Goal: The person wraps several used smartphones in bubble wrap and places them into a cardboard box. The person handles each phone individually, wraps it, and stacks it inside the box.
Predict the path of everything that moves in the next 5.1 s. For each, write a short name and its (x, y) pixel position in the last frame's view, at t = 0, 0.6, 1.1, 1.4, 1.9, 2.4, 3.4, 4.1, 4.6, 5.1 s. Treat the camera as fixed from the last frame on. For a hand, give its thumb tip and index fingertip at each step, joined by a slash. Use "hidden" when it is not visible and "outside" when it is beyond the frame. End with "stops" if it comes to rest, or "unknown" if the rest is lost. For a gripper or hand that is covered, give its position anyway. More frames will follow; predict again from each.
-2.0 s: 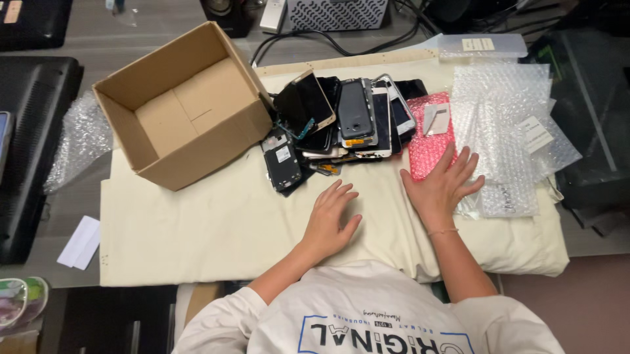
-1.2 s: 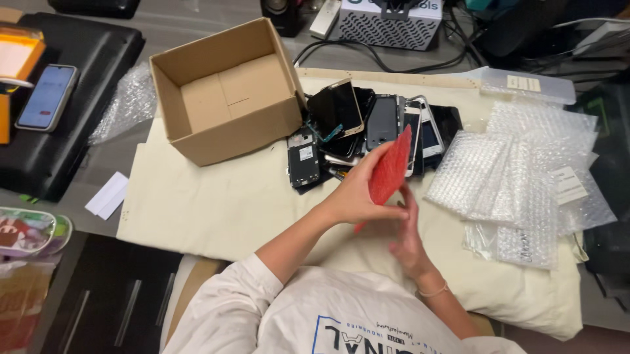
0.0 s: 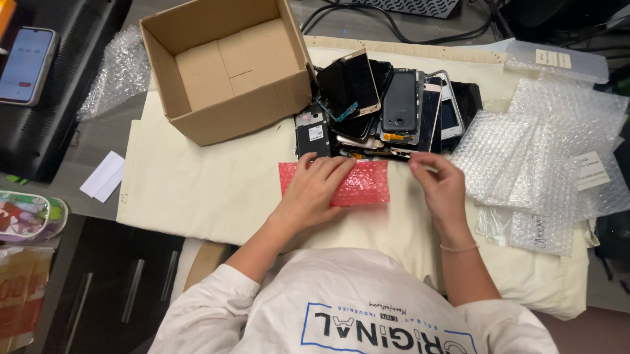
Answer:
red bubble wrap pouch: (335, 183) (328, 185) (329, 187) (329, 188) (330, 186) (330, 170) (346, 179) (350, 180) (360, 174) (375, 164)
dark gray smartphone: (401, 101) (410, 100) (419, 101) (422, 98) (439, 99) (425, 166) (360, 180) (357, 180) (366, 174) hidden
left hand: (347, 209)/(355, 161) (344, 209)/(348, 162) (344, 212)/(350, 165) (344, 212)/(349, 166) (345, 212)/(350, 163) (347, 200)/(352, 146) (360, 207)/(370, 152) (360, 207)/(376, 154) (377, 202)/(361, 135) (370, 174)/(354, 147)
right hand: (411, 165)/(411, 157) (398, 125)/(430, 110) (411, 131)/(444, 112) (414, 130)/(446, 103) (456, 105)/(458, 103) (448, 160)/(452, 154) (384, 181)/(383, 169) (392, 186)/(393, 175) (404, 168)/(403, 154) (389, 170)/(393, 155)

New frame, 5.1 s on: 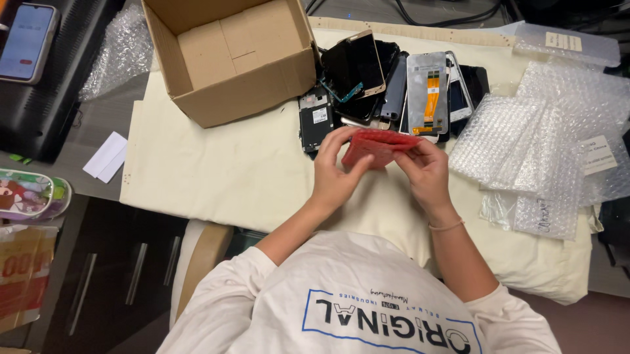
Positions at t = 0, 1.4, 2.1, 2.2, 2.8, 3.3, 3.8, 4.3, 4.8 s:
red bubble wrap pouch: (379, 147) (379, 125) (161, 57) (176, 66) (172, 66) (180, 69) (186, 70) (149, 111) (139, 143)
open cardboard box: (231, 51) (189, 91) (190, 107) (183, 109) (189, 112) (188, 114) (188, 115) (195, 110) (201, 108)
left hand: (374, 156)/(359, 129) (191, 155)/(195, 151) (189, 177)/(197, 167) (189, 176)/(194, 171) (193, 186)/(196, 176) (205, 185)/(181, 161) (204, 182)/(175, 161) (123, 172)/(110, 154) (133, 173)/(114, 152)
right hand: (393, 153)/(397, 138) (373, 135)/(377, 133) (192, 52)/(175, 49) (181, 60)/(180, 65) (167, 56)/(160, 58) (185, 61)/(174, 58) (192, 53)/(195, 56) (160, 111)/(161, 108) (140, 154)/(145, 150)

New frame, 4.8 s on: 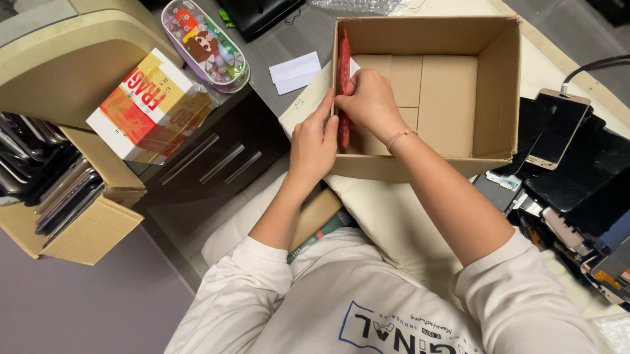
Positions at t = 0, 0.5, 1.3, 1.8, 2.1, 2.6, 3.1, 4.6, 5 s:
red bubble wrap pouch: (345, 88) (369, 82) (388, 48) (401, 49) stops
clear bubble wrap pouch: outside outside outside outside outside outside outside outside (594, 302)
left hand: (332, 120)/(331, 90) (331, 120)/(333, 90) (333, 121)/(333, 89) (346, 124)/(329, 86) (454, 179)/(461, 155) (597, 337)/(616, 323) (617, 347)/outside outside (519, 299)/(566, 256)
right hand: (341, 101)/(348, 101) (381, 79)/(377, 78) (422, 35)/(408, 30) (492, 31)/(485, 5) (565, 185)/(570, 173) outside outside outside/(586, 347) outside

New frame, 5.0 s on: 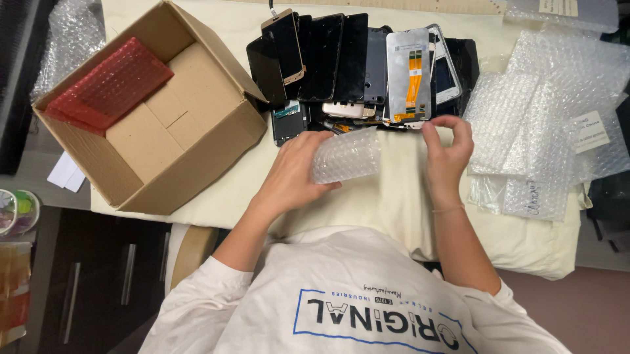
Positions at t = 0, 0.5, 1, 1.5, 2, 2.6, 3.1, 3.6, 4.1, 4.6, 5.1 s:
clear bubble wrap pouch: (340, 158) (335, 160) (317, 144) (313, 142) (321, 149) (335, 148) (355, 149) (358, 149) (361, 150) (364, 151) (366, 154)
silver phone screen with orange ribbon cable: (408, 76) (416, 80) (439, 100) (425, 147) (400, 152) (402, 154) (395, 153) (385, 151) (378, 152) (372, 153) (369, 154)
left hand: (338, 190)/(335, 135) (335, 190)/(331, 139) (335, 173)/(320, 117) (333, 167)/(320, 111) (327, 175)/(330, 115) (301, 143)/(305, 129) (320, 143)/(322, 126) (319, 143)/(320, 130) (321, 144)/(322, 132) (306, 137)/(324, 133) (308, 140)/(324, 137)
right hand: (426, 126)/(434, 124) (428, 113)/(442, 110) (474, 118)/(480, 115) (466, 146)/(470, 136) (440, 148)/(443, 136) (443, 148)/(446, 137) (433, 152)/(435, 140) (440, 156)/(435, 143) (430, 160)/(428, 149) (423, 161)/(424, 151) (422, 169)/(425, 157)

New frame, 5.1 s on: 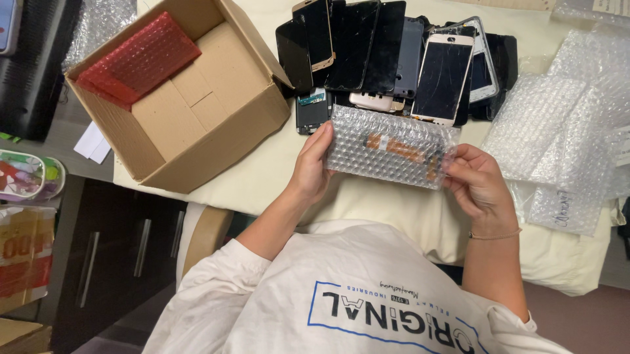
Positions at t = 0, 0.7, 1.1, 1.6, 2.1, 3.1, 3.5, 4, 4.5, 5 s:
clear bubble wrap pouch: (391, 147) (392, 151) (390, 159) (410, 139) (382, 149) (163, 76) (151, 67) stops
silver phone screen with orange ribbon cable: (391, 148) (391, 152) (389, 160) (409, 139) (382, 149) (164, 77) (152, 68) stops
clear bubble wrap pouch: (525, 123) (525, 123) (525, 123) (525, 123) hidden hidden hidden hidden hidden (538, 115)
left hand: (330, 129)/(346, 127) (346, 138)/(352, 125) (343, 147)/(335, 126) (402, 178)/(395, 133) (377, 154)/(386, 141) (125, 98)/(122, 96) (100, 92)/(107, 90) (98, 93)/(91, 80) (279, 132)/(275, 128) (380, 171)/(377, 167)
right hand: (444, 167)/(448, 156) (448, 160)/(449, 153) (449, 162)/(452, 157) (428, 142)/(432, 137) (387, 152)/(380, 137) (199, 43)/(195, 42) (186, 38)/(180, 37) (184, 38)/(178, 14) (274, 116)/(271, 110) (484, 128)/(554, 125)

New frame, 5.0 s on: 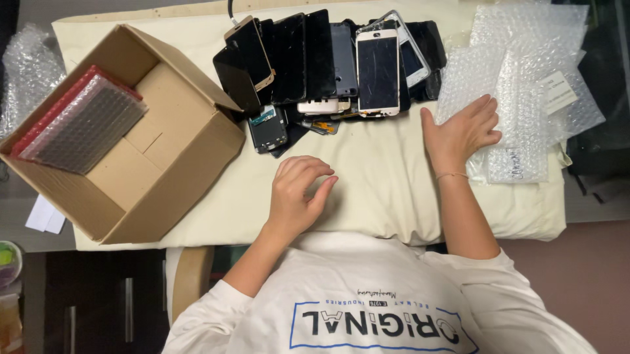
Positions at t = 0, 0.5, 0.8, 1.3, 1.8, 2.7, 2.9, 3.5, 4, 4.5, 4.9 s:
clear bubble wrap pouch: (469, 90) (479, 75) (386, 122) (342, 163) (319, 165) (313, 167) (310, 161) (298, 146) (305, 150) (313, 153) (315, 157)
cracked phone screen with pale gold bezel: (378, 73) (378, 73) (378, 73) (378, 73) (378, 73) (384, 66) (394, 66) (402, 125) (373, 143) (343, 154) (335, 158)
left hand: (336, 176)/(333, 173) (357, 165)/(351, 149) (395, 183)/(368, 84) (345, 198)/(348, 131) (323, 195)/(318, 138) (320, 198)/(312, 139) (318, 191)/(309, 134) (312, 167)/(298, 116) (310, 178)/(309, 115) (319, 179)/(318, 117) (316, 178)/(320, 121)
right hand: (426, 112)/(484, 96) (443, 113)/(509, 82) (352, 187)/(402, 122) (372, 201)/(369, 180) (397, 114)/(405, 112) (401, 92)/(418, 81) (423, 80)/(426, 72) (442, 118)/(439, 107) (411, 123)/(407, 114) (388, 139)/(386, 129) (379, 150)/(379, 135)

